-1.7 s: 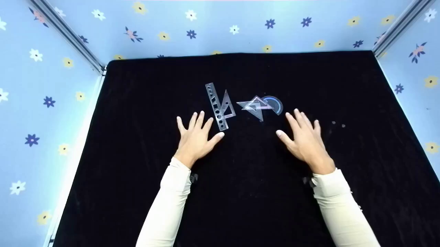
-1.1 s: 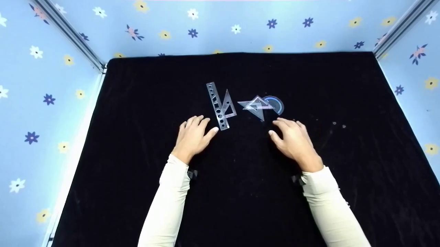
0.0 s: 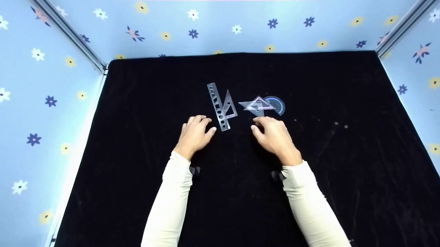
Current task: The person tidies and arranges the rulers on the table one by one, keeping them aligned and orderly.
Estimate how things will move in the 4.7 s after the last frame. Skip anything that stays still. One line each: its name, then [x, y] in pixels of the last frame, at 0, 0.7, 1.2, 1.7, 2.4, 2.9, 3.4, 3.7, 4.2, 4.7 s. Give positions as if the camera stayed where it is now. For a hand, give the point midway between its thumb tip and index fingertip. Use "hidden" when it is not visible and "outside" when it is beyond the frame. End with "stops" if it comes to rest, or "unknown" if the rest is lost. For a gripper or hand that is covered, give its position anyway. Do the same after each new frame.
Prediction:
left hand: [208, 121] [207, 119] [206, 118] [206, 117] [209, 104] [211, 98] [207, 89] [207, 87] stops
right hand: [248, 120] [235, 122] [227, 124] [223, 127] [223, 131] [223, 133] stops

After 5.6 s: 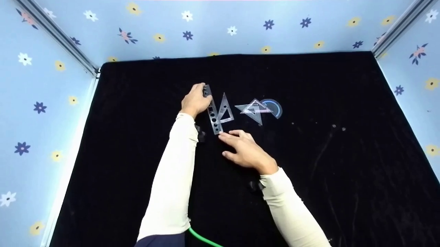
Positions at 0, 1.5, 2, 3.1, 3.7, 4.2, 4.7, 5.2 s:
clear straight stencil ruler: [212, 110] [211, 113] [210, 117] [212, 125] stops
left hand: [202, 87] [199, 87] [197, 90] [197, 95] stops

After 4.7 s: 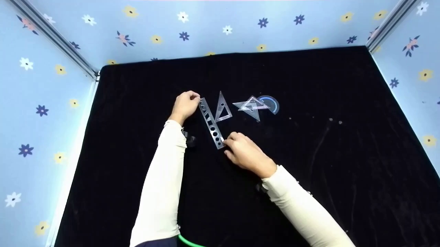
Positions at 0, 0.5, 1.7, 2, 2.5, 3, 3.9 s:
clear straight stencil ruler: [211, 123] [210, 123] [209, 127] [209, 129] [209, 132] [208, 137] [204, 147]
left hand: [194, 94] [195, 94] [193, 96] [193, 97] [195, 98] [197, 102] [200, 109]
right hand: [220, 144] [220, 141] [218, 145] [218, 147] [217, 152] [214, 158] [204, 169]

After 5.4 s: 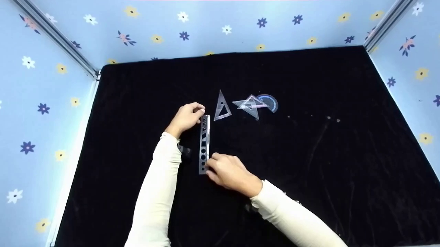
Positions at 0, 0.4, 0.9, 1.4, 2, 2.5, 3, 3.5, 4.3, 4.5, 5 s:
left hand: [199, 107] [200, 105] [204, 102] [209, 99] [211, 94] [212, 90] [215, 89] stops
right hand: [203, 166] [205, 165] [214, 149] [221, 135] [223, 123] [224, 120] [225, 118] stops

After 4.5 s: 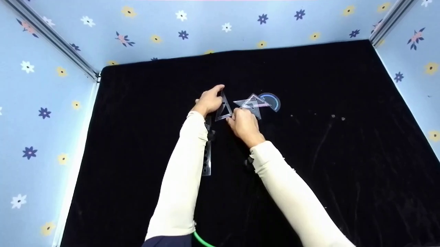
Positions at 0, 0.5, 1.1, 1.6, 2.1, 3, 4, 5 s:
narrow clear triangular set square: [224, 109] [224, 109] [224, 109] [224, 110] [224, 109] [222, 108] [224, 113] [229, 126]
left hand: [217, 88] [217, 89] [218, 89] [218, 89] [218, 89] [216, 86] [213, 91] [214, 107]
right hand: [226, 116] [227, 116] [227, 116] [227, 115] [228, 115] [226, 115] [229, 117] [237, 126]

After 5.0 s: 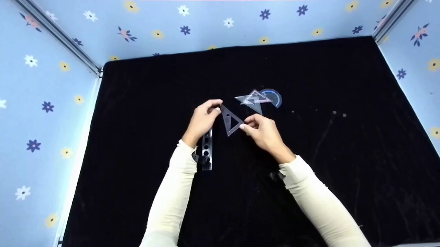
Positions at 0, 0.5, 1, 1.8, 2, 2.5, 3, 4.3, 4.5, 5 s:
narrow clear triangular set square: [230, 121] [233, 128] [237, 129] [243, 132] [243, 132] [243, 133] [244, 135] [245, 145] [244, 147] [243, 149]
left hand: [215, 102] [217, 110] [218, 115] [218, 124] [217, 127] [217, 132] [217, 135] [215, 148] stops
right hand: [238, 121] [241, 127] [245, 129] [249, 130] [250, 130] [249, 130] [251, 129] [250, 135] [249, 136] [248, 139]

